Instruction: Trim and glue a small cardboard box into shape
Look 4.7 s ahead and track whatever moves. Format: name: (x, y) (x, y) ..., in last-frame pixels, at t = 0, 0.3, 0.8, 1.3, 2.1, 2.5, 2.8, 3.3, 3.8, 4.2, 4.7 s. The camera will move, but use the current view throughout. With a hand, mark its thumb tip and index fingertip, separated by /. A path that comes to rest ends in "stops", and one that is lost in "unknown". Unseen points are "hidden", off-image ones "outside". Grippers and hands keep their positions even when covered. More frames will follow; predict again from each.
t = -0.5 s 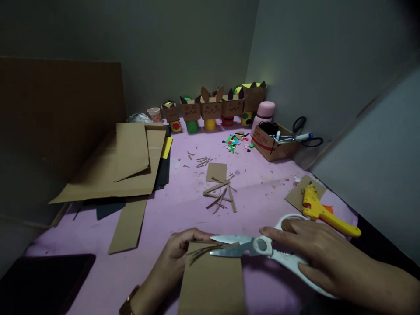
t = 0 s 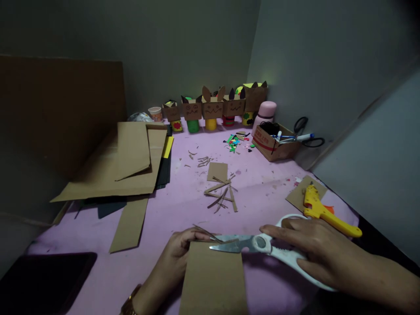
small cardboard box: (214, 279) (213, 281) (212, 282) (216, 277) (216, 277) (216, 277) (216, 277) (211, 285) (207, 286) (205, 286) (206, 290)
white-handled scissors: (262, 243) (262, 243) (272, 214) (263, 212) (266, 213) (265, 216) (268, 222) (268, 240) (266, 243) (265, 243) (259, 244)
thin cardboard trimming strip: (207, 233) (207, 231) hidden hidden hidden (192, 172) stops
left hand: (211, 252)/(216, 244) (210, 254)/(214, 246) (213, 256)/(216, 241) (179, 221)/(188, 209) (194, 189)/(195, 185) (222, 243)/(226, 240) (214, 226)/(219, 233) (198, 259)/(201, 223) (210, 253)/(213, 242) (210, 253)/(212, 243) (212, 255)/(211, 245)
right hand: (301, 256)/(260, 236) (297, 255)/(260, 236) (275, 239)/(261, 212) (288, 228)/(264, 202) (292, 225)/(268, 203) (289, 234)/(266, 206) (284, 240)/(267, 216) (304, 253)/(267, 232) (308, 255)/(265, 237) (311, 258)/(265, 237) (300, 253)/(259, 237)

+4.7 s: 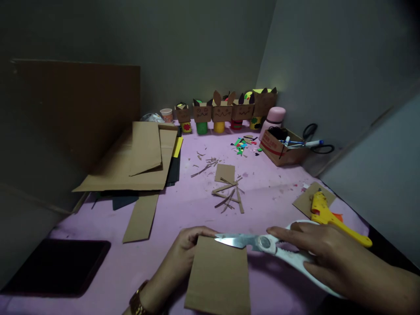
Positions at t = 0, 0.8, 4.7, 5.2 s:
small cardboard box: (219, 277) (217, 280) (207, 237) hidden
white-handled scissors: (266, 243) (260, 245) (254, 169) (254, 169)
black-handled scissors: (312, 143) (312, 143) (253, 202) (249, 214)
left hand: (220, 250)/(220, 241) (221, 250)/(221, 245) (212, 219)/(209, 212) unknown
right hand: (307, 255)/(266, 237) (300, 258)/(260, 238) (262, 203)/(254, 206) (258, 214)/(239, 209)

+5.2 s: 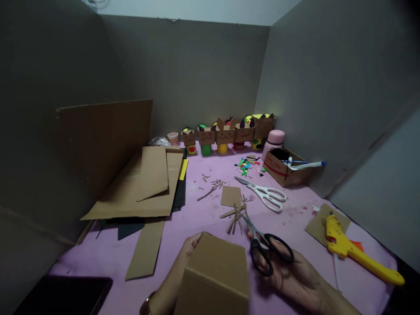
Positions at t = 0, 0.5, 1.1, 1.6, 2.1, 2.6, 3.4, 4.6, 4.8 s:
small cardboard box: hidden hidden (224, 293) (228, 297) (222, 302) (225, 300) (230, 297) stops
black-handled scissors: (262, 244) (272, 268) (249, 260) (255, 258) (244, 260) (253, 277) (252, 272) (254, 276) (254, 275)
right hand: (272, 244)/(252, 238) (266, 283)/(254, 259) (241, 282)/(235, 253) (249, 277)/(242, 253) (239, 283)/(230, 252) (265, 307)/(241, 272) (270, 296)/(241, 270) (274, 298)/(243, 274) (270, 297)/(239, 272)

